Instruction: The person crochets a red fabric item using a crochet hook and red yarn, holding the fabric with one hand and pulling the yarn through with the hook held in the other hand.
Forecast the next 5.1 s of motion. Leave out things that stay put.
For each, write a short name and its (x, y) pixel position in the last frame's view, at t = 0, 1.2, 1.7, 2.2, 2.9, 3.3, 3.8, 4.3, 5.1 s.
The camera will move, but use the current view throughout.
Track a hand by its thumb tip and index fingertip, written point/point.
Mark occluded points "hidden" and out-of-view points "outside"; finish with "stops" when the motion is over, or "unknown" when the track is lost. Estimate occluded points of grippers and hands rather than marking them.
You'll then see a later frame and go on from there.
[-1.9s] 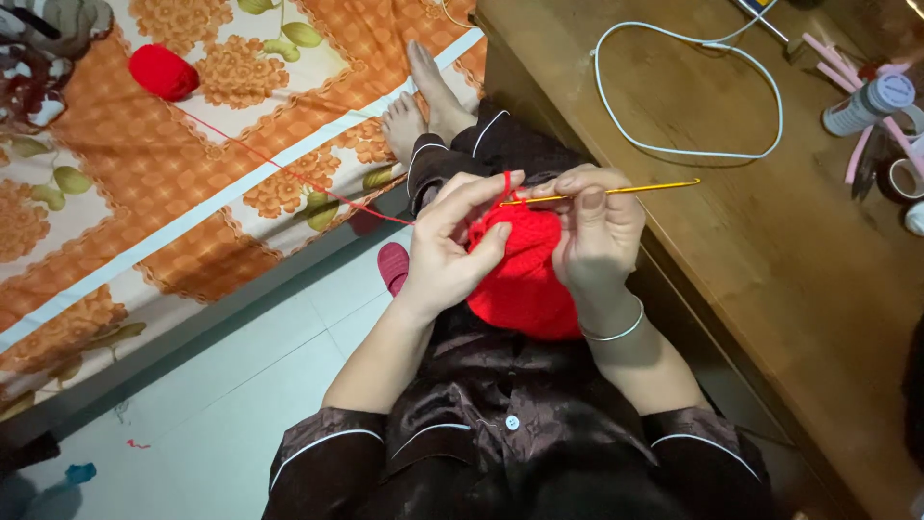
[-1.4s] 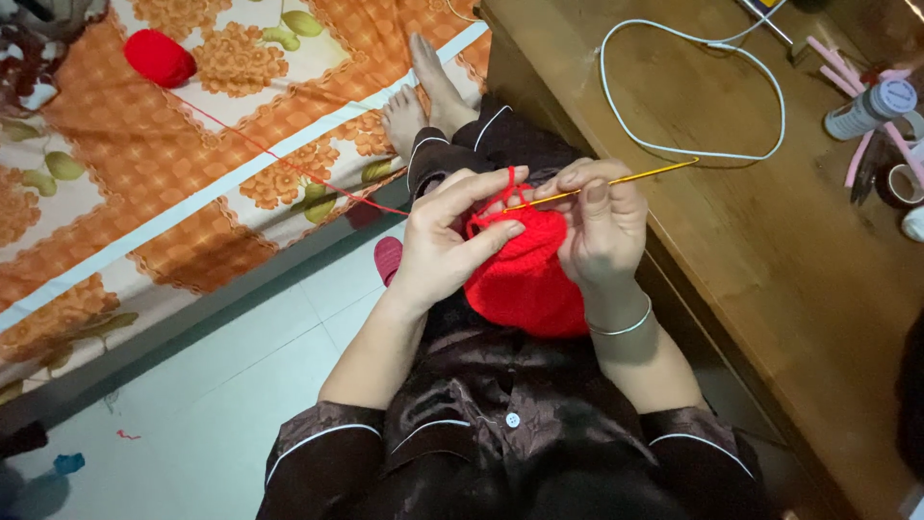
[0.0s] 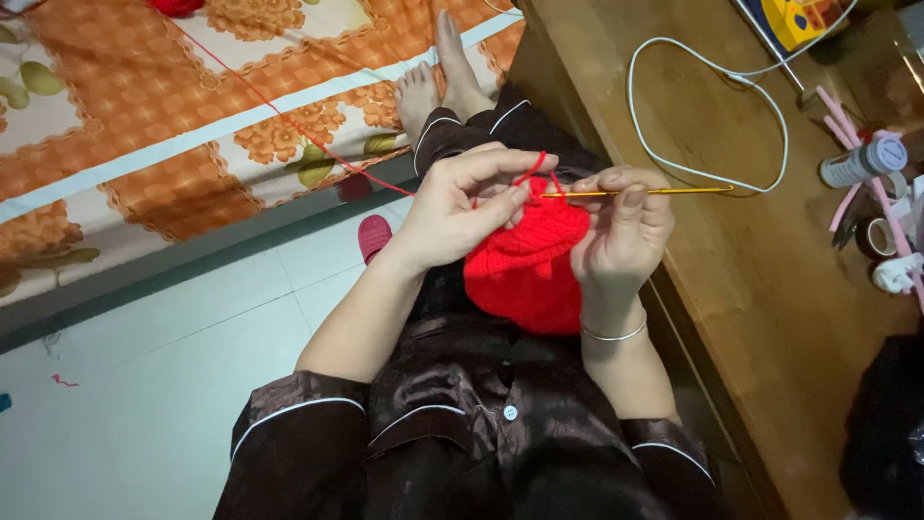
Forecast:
red crocheted fabric: (528, 263) (530, 243) (530, 247) (527, 256) (520, 238) (506, 222) (493, 213) (499, 223) (487, 217)
gold crochet hook: (635, 192) (664, 157) (668, 168) (646, 180) (549, 122) (459, 94) (415, 124) (416, 129) (412, 111)
left hand: (527, 191)/(547, 156) (552, 147)/(571, 92) (563, 162)/(571, 104) (576, 181)/(583, 114) (494, 124)/(501, 121) (417, 127)/(415, 120) (383, 154)/(381, 145) (376, 159)/(375, 153) (369, 143)/(371, 139)
right hand: (644, 187)/(612, 189) (664, 155)/(641, 154) (668, 164)/(638, 161) (641, 172)/(618, 166) (534, 199)/(533, 160) (525, 136)/(520, 118) (433, 251)/(427, 230) (413, 228)/(408, 200) (434, 290)/(430, 259)

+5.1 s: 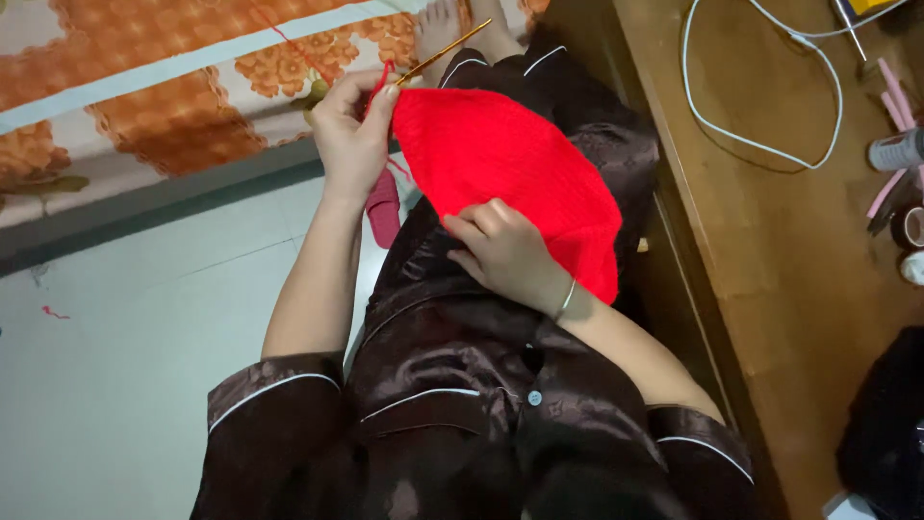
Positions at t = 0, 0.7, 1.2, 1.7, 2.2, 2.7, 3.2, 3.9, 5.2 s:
red crocheted fabric: (513, 181) (505, 183) (507, 183) (570, 174) (562, 229) (610, 237) (588, 229) (571, 217) (567, 220)
gold crochet hook: (440, 53) (447, 40) (457, 41) (830, 125) (701, 178) (787, 209) (718, 193) (693, 179) (680, 195)
left hand: (389, 87)/(392, 83) (394, 77)/(396, 78) (403, 72)/(406, 66) (712, 35)/(713, 27) (641, 156)/(655, 149) (702, 164)/(713, 151) (663, 149)/(672, 138) (622, 103)/(631, 131) (608, 111)/(624, 30)

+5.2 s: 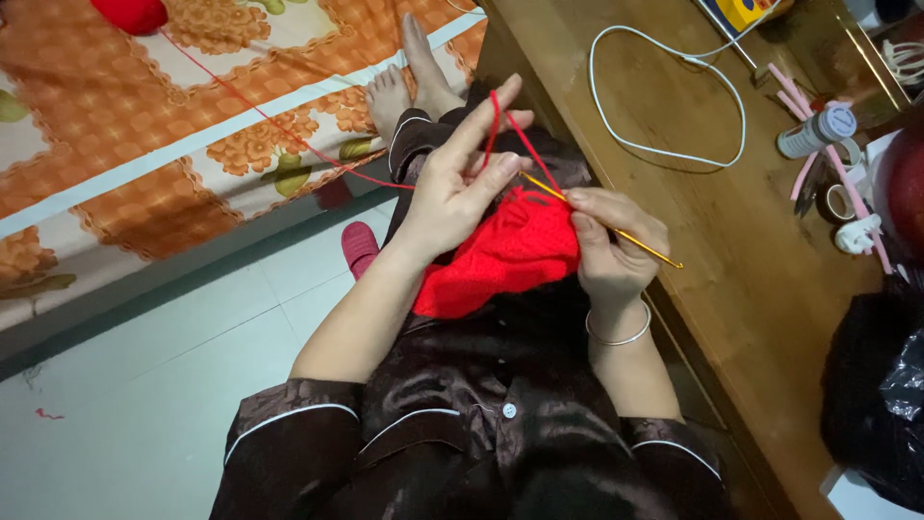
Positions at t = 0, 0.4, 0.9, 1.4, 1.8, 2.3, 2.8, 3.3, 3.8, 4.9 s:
red crocheted fabric: (505, 256) (505, 252) (514, 254) (519, 251) (525, 251) (527, 253) stops
gold crochet hook: (601, 220) (614, 221) (613, 224) (607, 228) (618, 231) (633, 221) (638, 221) (629, 227) (641, 219) (637, 207)
left hand: (517, 159)/(517, 93) (488, 156)/(487, 212) (526, 201)/(518, 112) (552, 209)/(507, 98) (555, 210)/(509, 100) (555, 211)/(515, 100) (550, 214)/(513, 108) (549, 213)/(519, 113) (544, 203)/(515, 108) (553, 232)/(546, 134)
right hand: (580, 212)/(575, 204) (591, 214)/(590, 206) (585, 210)/(586, 201) (594, 221)/(588, 207) (607, 231)/(601, 210) (630, 229)/(618, 210) (638, 226)/(614, 215) (604, 226)/(604, 215) (618, 216)/(613, 210) (633, 206)/(623, 206)

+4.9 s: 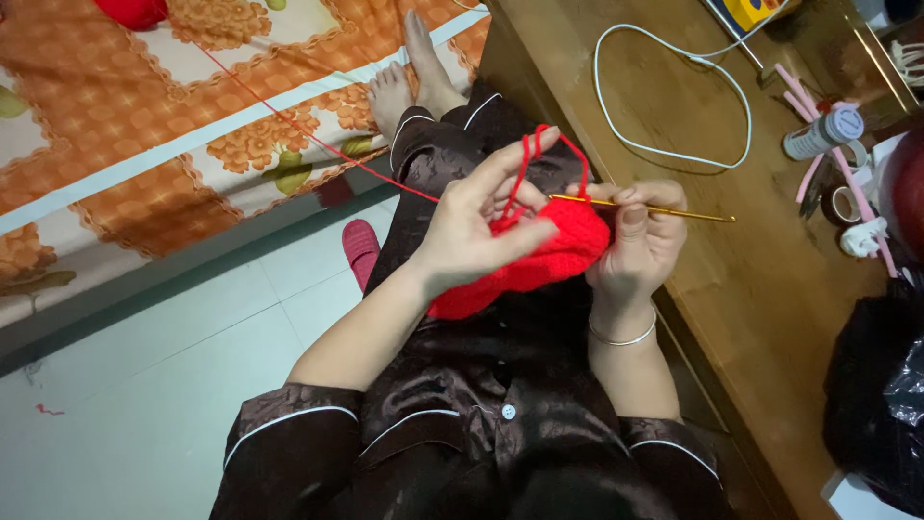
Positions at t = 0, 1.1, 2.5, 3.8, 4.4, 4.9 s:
red crocheted fabric: (531, 260) (528, 261) (507, 256) stops
gold crochet hook: (642, 207) (660, 223) (631, 189) (631, 190) (623, 193) (618, 191)
left hand: (557, 232)/(551, 131) (557, 216)/(545, 126) (512, 173)/(525, 133) (485, 183)/(487, 184) (513, 164)/(529, 154) (449, 123)/(498, 124)
right hand: (639, 205)/(628, 205) (656, 227)/(626, 218) (631, 187)/(608, 192) (618, 186)/(596, 192) (608, 191)/(586, 200) (598, 193)/(580, 196)

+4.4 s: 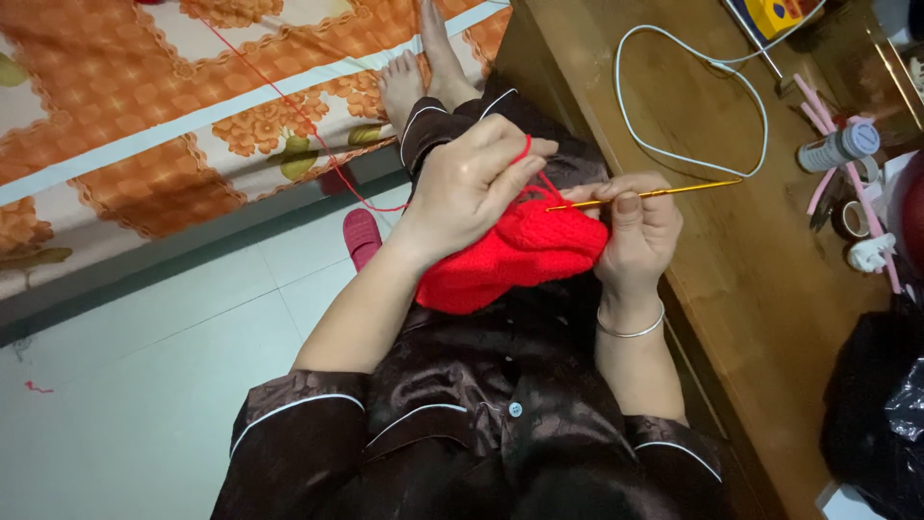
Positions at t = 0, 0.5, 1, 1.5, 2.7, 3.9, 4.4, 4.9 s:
red crocheted fabric: (520, 254) (517, 254) (519, 252) (515, 252) (533, 257) (532, 257) (538, 257) (541, 258)
gold crochet hook: (645, 194) (641, 192) (638, 195) (635, 197) (646, 224) (646, 223) (653, 208) (675, 218)
left hand: (539, 159)/(554, 149) (477, 113)/(525, 116) (508, 126)/(492, 98) (512, 151)/(565, 129) (577, 210)/(590, 174) (577, 223)/(588, 162) (583, 220)/(597, 157) (574, 215)/(584, 156)
right hand: (631, 191)/(607, 199) (622, 193)/(601, 195) (619, 196)/(597, 197) (614, 197)/(595, 200) (617, 215)/(625, 212) (603, 212)/(606, 204) (628, 205)/(617, 200) (617, 211)/(615, 210)

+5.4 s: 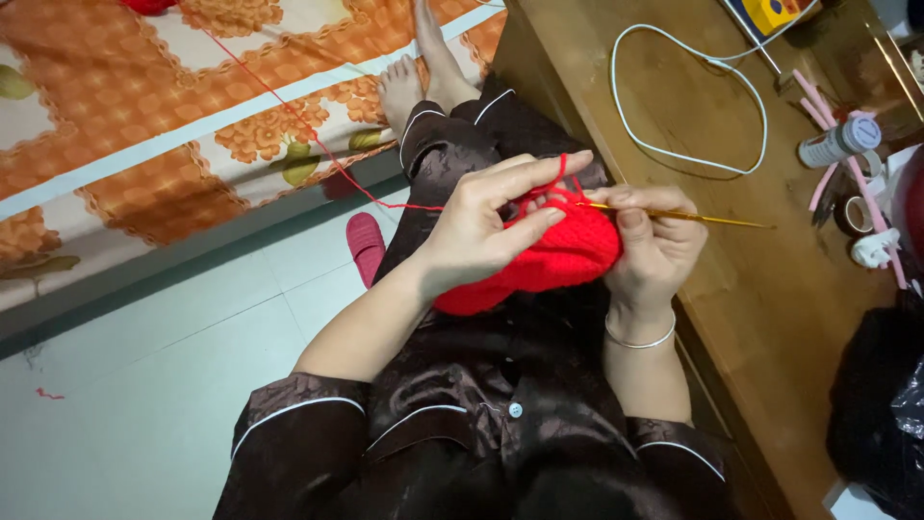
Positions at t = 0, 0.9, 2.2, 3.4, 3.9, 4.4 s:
gold crochet hook: (676, 215) (665, 205) (671, 219) (655, 210) (658, 210) (654, 218)
right hand: (623, 208)/(618, 208) (626, 203)/(615, 205) (617, 211)/(612, 211) (610, 213)/(600, 212) (619, 211)/(607, 210) (625, 216)/(613, 210)

